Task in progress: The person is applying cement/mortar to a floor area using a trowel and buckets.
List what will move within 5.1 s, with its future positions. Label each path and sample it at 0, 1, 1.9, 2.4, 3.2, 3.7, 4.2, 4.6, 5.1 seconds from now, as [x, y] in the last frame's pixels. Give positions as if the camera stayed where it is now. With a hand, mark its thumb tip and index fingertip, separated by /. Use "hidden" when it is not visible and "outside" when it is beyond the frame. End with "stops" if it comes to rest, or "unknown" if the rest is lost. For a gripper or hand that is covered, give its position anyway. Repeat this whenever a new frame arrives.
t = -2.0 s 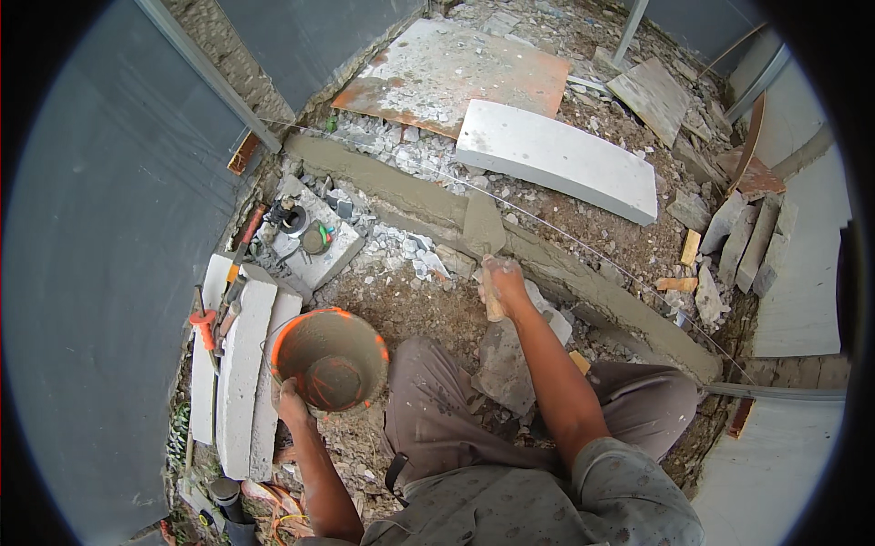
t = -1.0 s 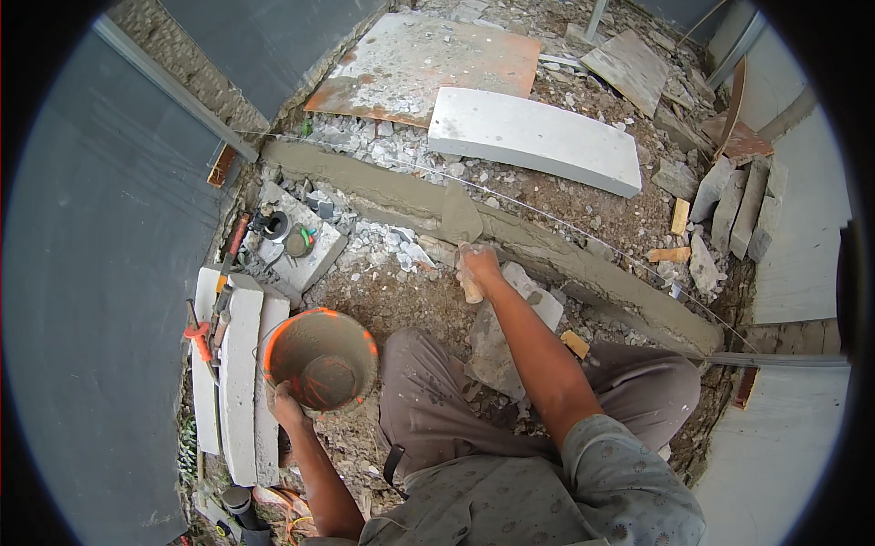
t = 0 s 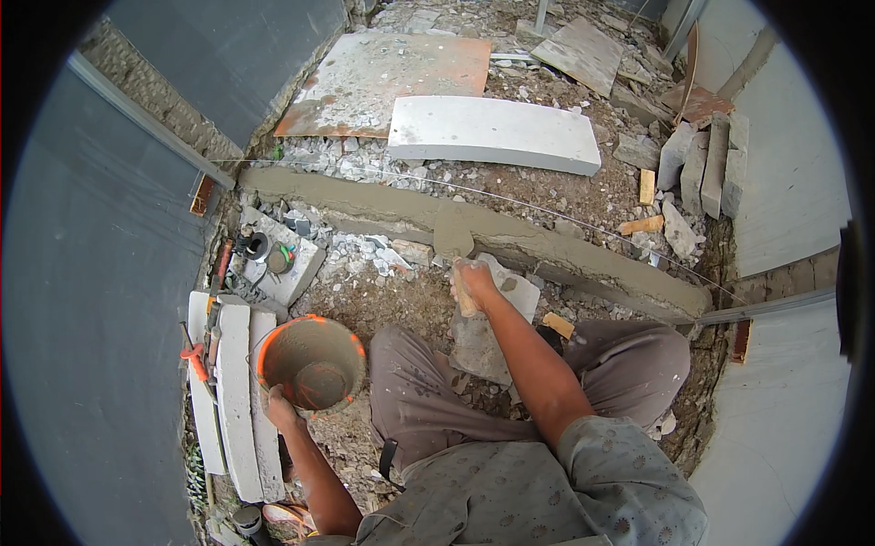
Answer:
orange mortar bucket: [310, 364] [311, 364] [311, 361] [308, 365] [325, 326] [336, 328] [321, 311] [324, 312] [332, 309]
wooden-handled trowel: [455, 247] [524, 256] [597, 286] [552, 225] [337, 307] [353, 273] [409, 314] [356, 362] [357, 339]
left hand: [279, 387]/[278, 380] [278, 380]/[275, 369] [279, 377]/[273, 365] [280, 382]/[277, 372] [285, 354]/[271, 324] [287, 331]/[280, 306] [300, 324]/[282, 294] [297, 331]/[280, 304] [309, 326]/[287, 300]
right hand: [458, 260]/[457, 270] [520, 270]/[520, 279] [587, 288]/[579, 295] [555, 262]/[564, 254] [398, 336]/[382, 312] [429, 292]/[418, 279] [452, 341]/[449, 324] [385, 361]/[394, 363] [406, 351]/[400, 338]

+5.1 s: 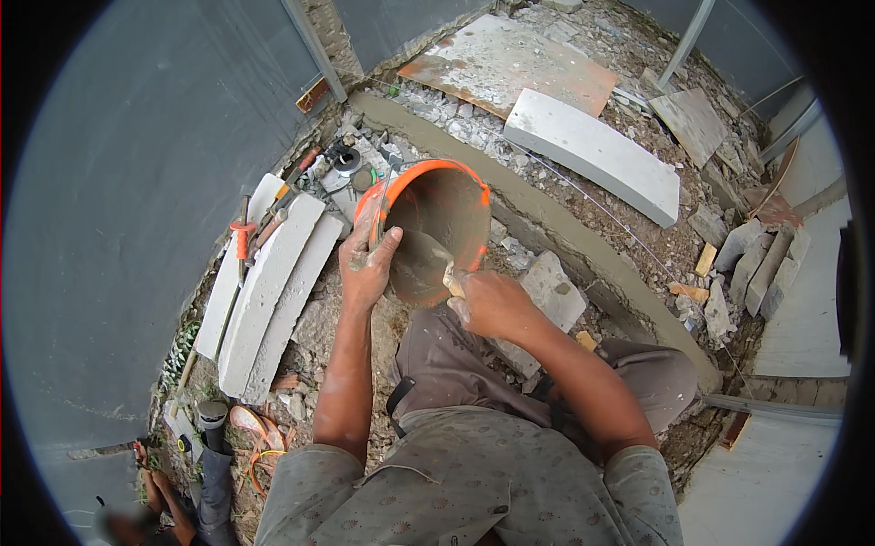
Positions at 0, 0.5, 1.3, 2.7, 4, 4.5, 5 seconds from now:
orange mortar bucket: [427, 229] [424, 229] [409, 253] [378, 286] [374, 278] [379, 269] [381, 277]
wooden-handled trowel: [432, 269] [431, 262] [435, 292] [403, 109] [491, 206] [451, 171] [415, 149]
left hand: [400, 234]/[387, 205] [389, 228]/[376, 200] [415, 264]/[410, 231] [339, 299]/[333, 288] [336, 290]/[333, 277] [337, 279]/[335, 267] [340, 287]/[337, 275]
right hand: [473, 297]/[470, 284] [483, 286]/[476, 268] [460, 320]/[461, 310] [409, 115]/[410, 121] [497, 227]/[495, 231] [460, 204]/[466, 192] [413, 167]/[421, 165]

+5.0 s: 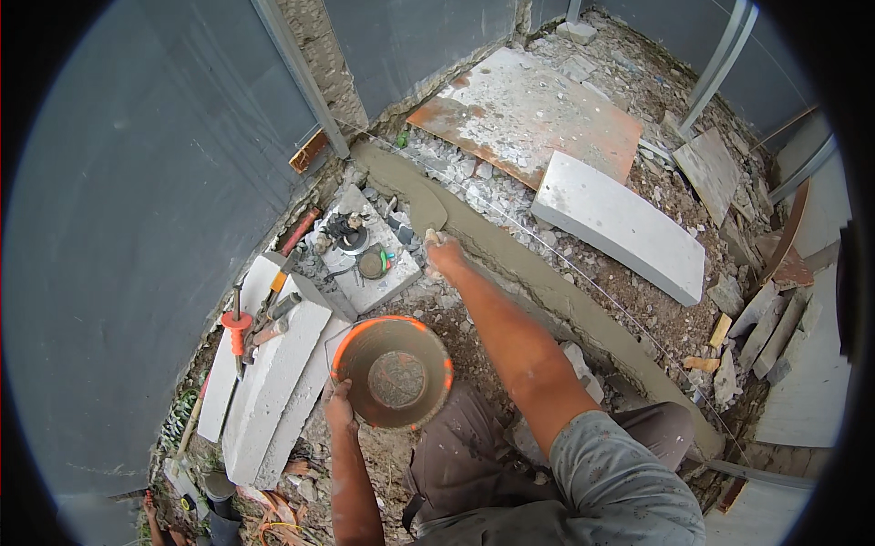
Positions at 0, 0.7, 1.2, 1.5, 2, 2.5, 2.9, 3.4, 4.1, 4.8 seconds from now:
orange mortar bucket: [392, 371] [382, 355] [376, 345] [377, 346] [368, 343] [368, 343] [368, 349] [373, 351] [395, 362] [345, 521]
wooden-handled trowel: [428, 218] [515, 290] [565, 330] [550, 407] [747, 464] [713, 451] [714, 444] [707, 450] [672, 500] [731, 458]
left hand: [349, 383]/[345, 367] [338, 365]/[340, 355] [336, 358]/[338, 344] [337, 359]/[347, 352] [335, 366]/[346, 362] [337, 366]/[347, 362] [343, 377]/[347, 370] [345, 376]/[351, 370] [384, 401]/[392, 395] outside
right hand: [426, 242]/[434, 236] [514, 321]/[516, 313] [551, 360]/[555, 350] [558, 459]/[561, 428] [694, 507]/[702, 492] [698, 458]/[695, 459] [707, 444]/[703, 447] [693, 453]/[689, 457] [679, 501]/[671, 491] [704, 497]/[701, 487]

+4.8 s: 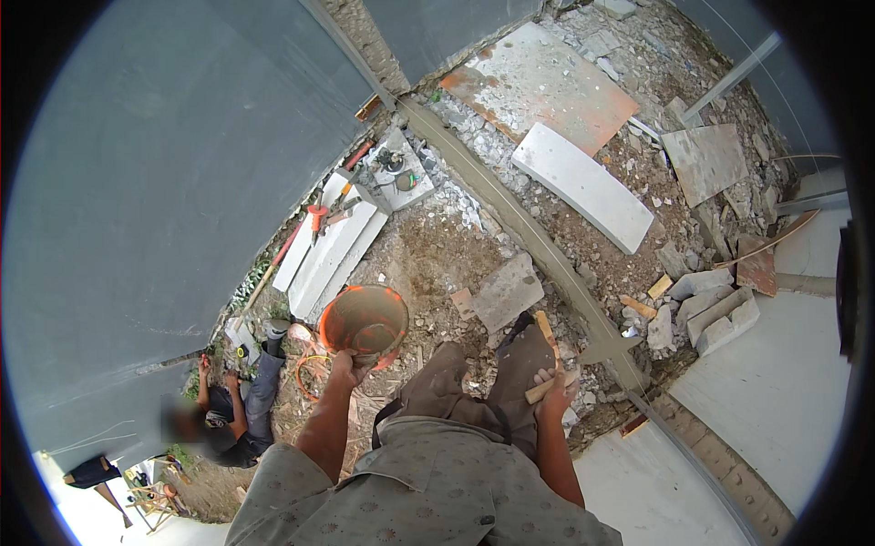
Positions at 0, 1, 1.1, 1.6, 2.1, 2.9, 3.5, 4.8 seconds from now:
orange mortar bucket: [364, 326] [355, 175] [389, 157] [487, 242] [483, 310] [485, 464] [429, 503] [366, 526]
wooden-handled trowel: [591, 356] [452, 426] [409, 431] [354, 416] [308, 416] [299, 438] [275, 444] [244, 475]
left hand: [356, 351]/[363, 345] [330, 180]/[342, 182] [357, 148]/[370, 152] [460, 209]/[462, 214] [472, 286]/[473, 286] [497, 458]/[499, 452] [437, 514]/[452, 510] [358, 523]/[362, 523]
right hand: [562, 369]/[567, 367] [420, 418]/[422, 428] [381, 412]/[384, 421] [334, 396]/[336, 398] [302, 396]/[300, 394] [306, 422]/[302, 419] [281, 439]/[279, 430] [248, 475]/[245, 470]

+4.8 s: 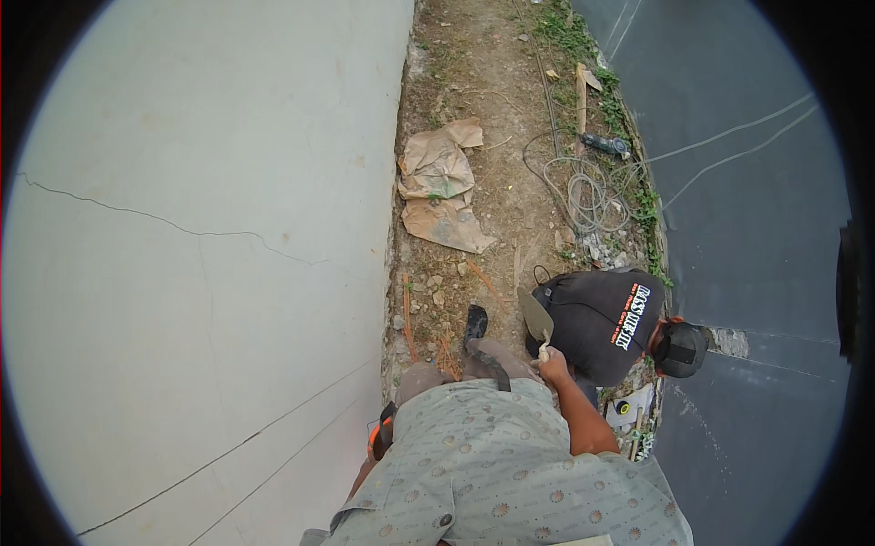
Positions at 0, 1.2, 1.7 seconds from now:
orange mortar bucket: [379, 440] [411, 211] [415, 150]
wooden-handled trowel: [537, 325] [602, 204] [586, 162]
left hand: [383, 425]/[378, 414] [383, 217]/[382, 212] [400, 161]/[397, 165]
right hand: [537, 363]/[545, 353] [584, 229]/[591, 231] [572, 174]/[581, 185]

